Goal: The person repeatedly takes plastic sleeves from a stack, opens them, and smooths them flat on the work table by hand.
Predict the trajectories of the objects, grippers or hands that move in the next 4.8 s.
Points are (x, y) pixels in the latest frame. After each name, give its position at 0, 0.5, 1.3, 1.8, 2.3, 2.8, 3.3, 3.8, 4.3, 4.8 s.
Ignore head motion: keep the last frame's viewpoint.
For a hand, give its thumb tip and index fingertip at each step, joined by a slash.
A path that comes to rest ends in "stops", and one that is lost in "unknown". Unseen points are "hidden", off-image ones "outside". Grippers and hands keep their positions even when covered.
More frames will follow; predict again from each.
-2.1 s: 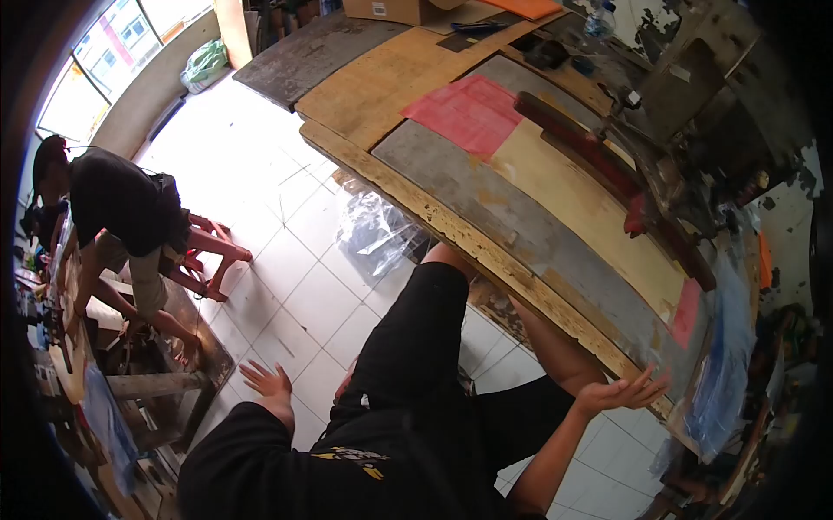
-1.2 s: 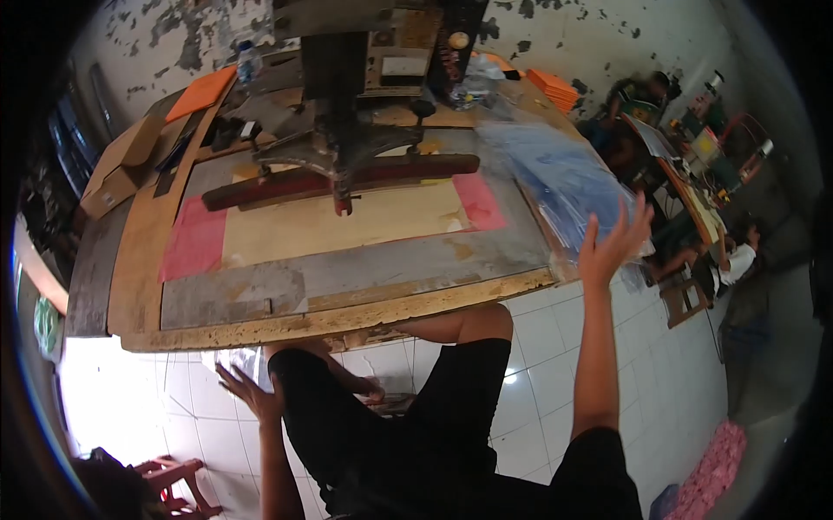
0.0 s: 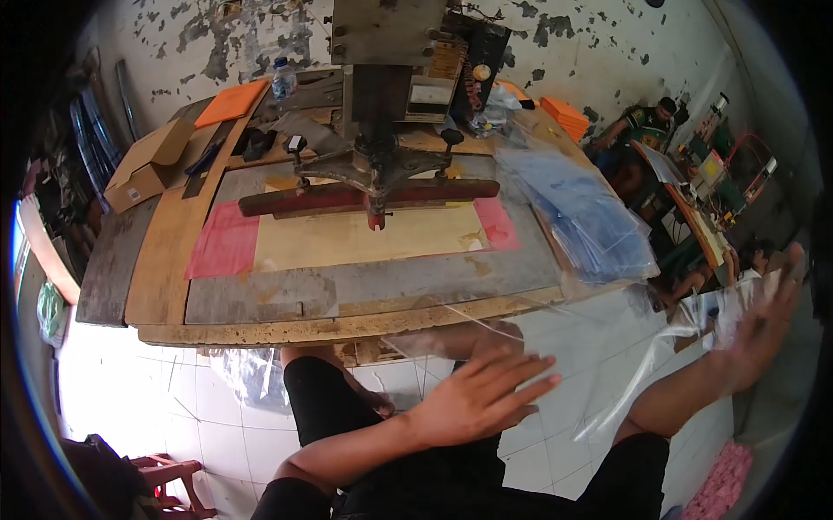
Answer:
clear plastic sleeve: (605, 357) (610, 367) (499, 297) (434, 287) (432, 344) (420, 382) (443, 386) (436, 398) (434, 420) (429, 394)
left hand: (526, 410)/(558, 371) (509, 387)/(524, 335) (373, 280)/(361, 296) (291, 260)/(267, 281) (265, 300)/(268, 332) (357, 330)/(388, 339) (390, 355)/(391, 353) (431, 374)/(428, 364) (436, 385)/(426, 371) (369, 394)/(360, 388)

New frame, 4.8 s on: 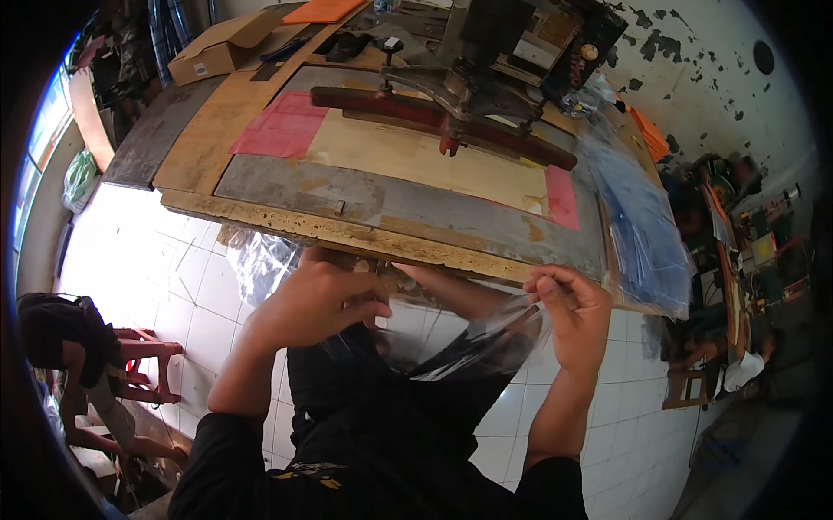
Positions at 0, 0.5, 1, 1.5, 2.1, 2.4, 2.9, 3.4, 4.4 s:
clear plastic sleeve: (449, 335) (441, 322) (438, 281) (438, 256) (440, 229) (437, 224) (443, 208) (448, 203) (431, 199)
left hand: (385, 316)/(377, 306) (379, 296)/(378, 291) (375, 175)/(375, 152) (369, 174)/(373, 161) (370, 148)/(373, 138) (373, 147)/(384, 140) (373, 167)/(383, 146) (381, 165)/(384, 136) (381, 164)/(382, 137)
right hand: (534, 280)/(531, 270) (542, 263)/(533, 259) (539, 206)/(533, 210) (538, 208)/(533, 214) (524, 187)/(526, 189) (518, 171)/(521, 171) (522, 185)/(517, 178) (524, 183)/(516, 170) (521, 179)/(515, 167)

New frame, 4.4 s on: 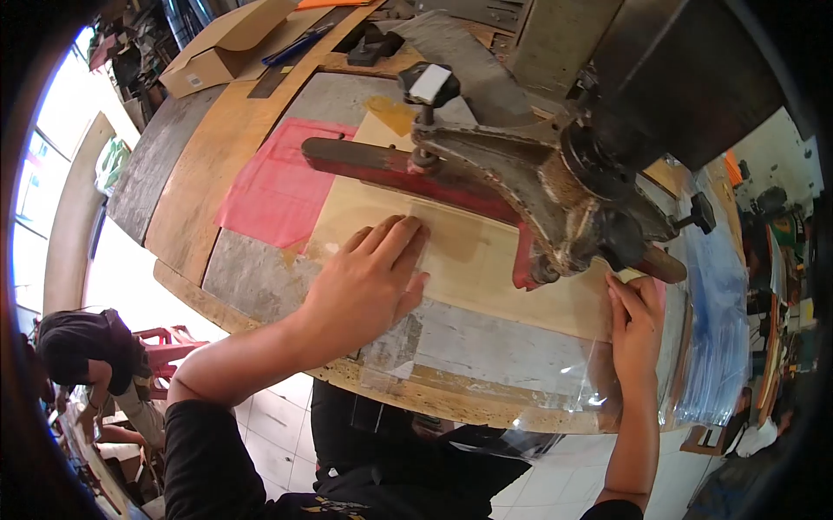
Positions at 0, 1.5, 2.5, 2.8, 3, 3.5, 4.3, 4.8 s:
clear plastic sleeve: (488, 335) (484, 350) (484, 352) (485, 348) (482, 345) (484, 346) (483, 365) (484, 385)
left hand: (418, 279)/(422, 232) (413, 258)/(393, 210) (409, 238)/(408, 215) (405, 234)/(398, 210) (403, 233)/(400, 206) (404, 235)/(403, 214) (389, 268)/(391, 249) (346, 314)/(342, 292)
right hand: (614, 295)/(612, 275) (618, 297)/(616, 281) (615, 297)/(614, 280) (615, 298)/(614, 279) (615, 297)/(614, 277) (614, 299)/(614, 279) (623, 334)/(620, 310) (674, 381)/(668, 360)

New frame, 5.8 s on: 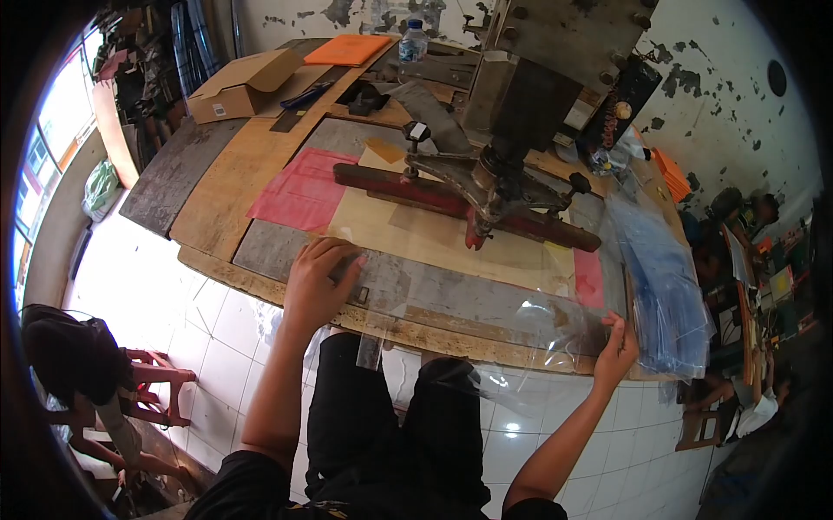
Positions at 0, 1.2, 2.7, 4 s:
clear plastic sleeve: (469, 322) (467, 322) (492, 345) (505, 357)
left hand: (358, 263)/(355, 251) (356, 262)/(354, 252) (449, 359)/(450, 341) (533, 419)/(575, 366)
right hand: (621, 320)/(611, 312) (618, 318)/(609, 315) (595, 361)/(594, 359) (634, 434)/(620, 422)

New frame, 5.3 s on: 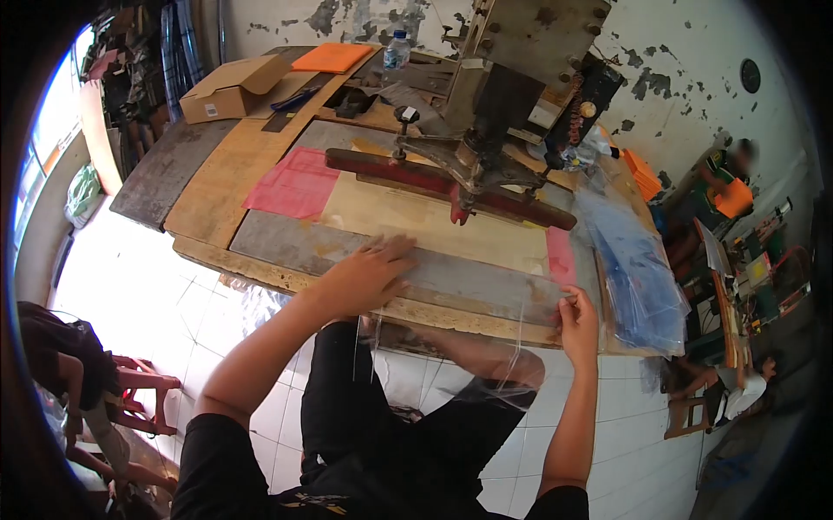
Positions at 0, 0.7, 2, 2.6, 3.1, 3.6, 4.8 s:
clear plastic sleeve: (462, 318) (441, 298) (455, 269) (440, 269) (445, 270) (444, 281) (445, 294)
left hand: (406, 287)/(418, 256) (390, 272)/(404, 246) (399, 230)/(406, 213) (396, 234)/(403, 217) (396, 234)/(402, 216) (394, 236)/(399, 219) (385, 269)/(380, 238)
right hand: (565, 299)/(563, 292) (514, 295)/(516, 268) (519, 258)/(520, 238) (517, 259)/(517, 239) (519, 260)/(519, 238) (518, 260)/(519, 240) (520, 283)/(531, 258)

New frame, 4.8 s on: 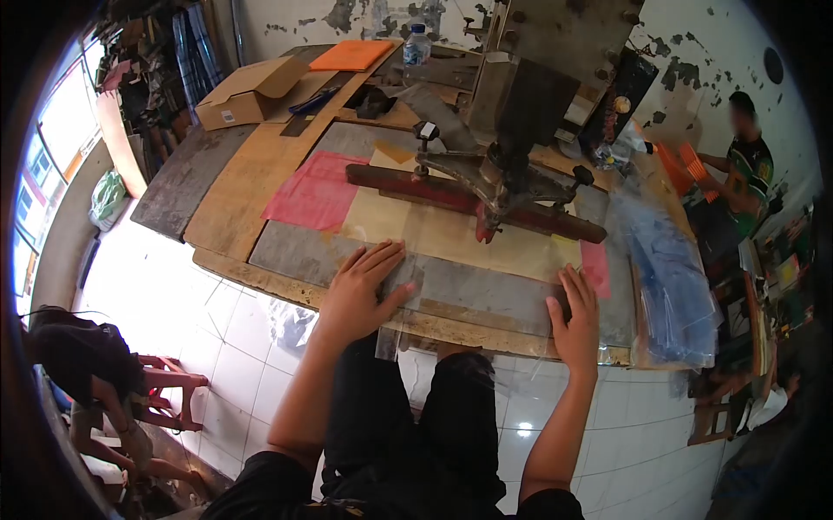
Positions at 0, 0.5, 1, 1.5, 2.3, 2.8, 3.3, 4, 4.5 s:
clear plastic sleeve: (471, 312) (472, 315) (473, 314) (472, 315) (475, 311) (473, 315) (481, 321) (494, 353) (487, 350)
left hand: (408, 288)/(402, 253) (404, 287)/(402, 257) (403, 286)/(402, 258) (404, 285)/(402, 258) (401, 286)/(403, 259) (402, 287)/(401, 263) (401, 292)/(400, 267) (489, 395)/(509, 357) (491, 362)/(498, 297)
right hand: (551, 299)/(563, 272) (551, 300)/(563, 273) (551, 300)/(563, 274) (551, 300)/(562, 274) (551, 301)/(563, 276) (558, 299)/(568, 274) (581, 288)/(581, 270) (605, 370)/(613, 352) (626, 372)/(637, 347)

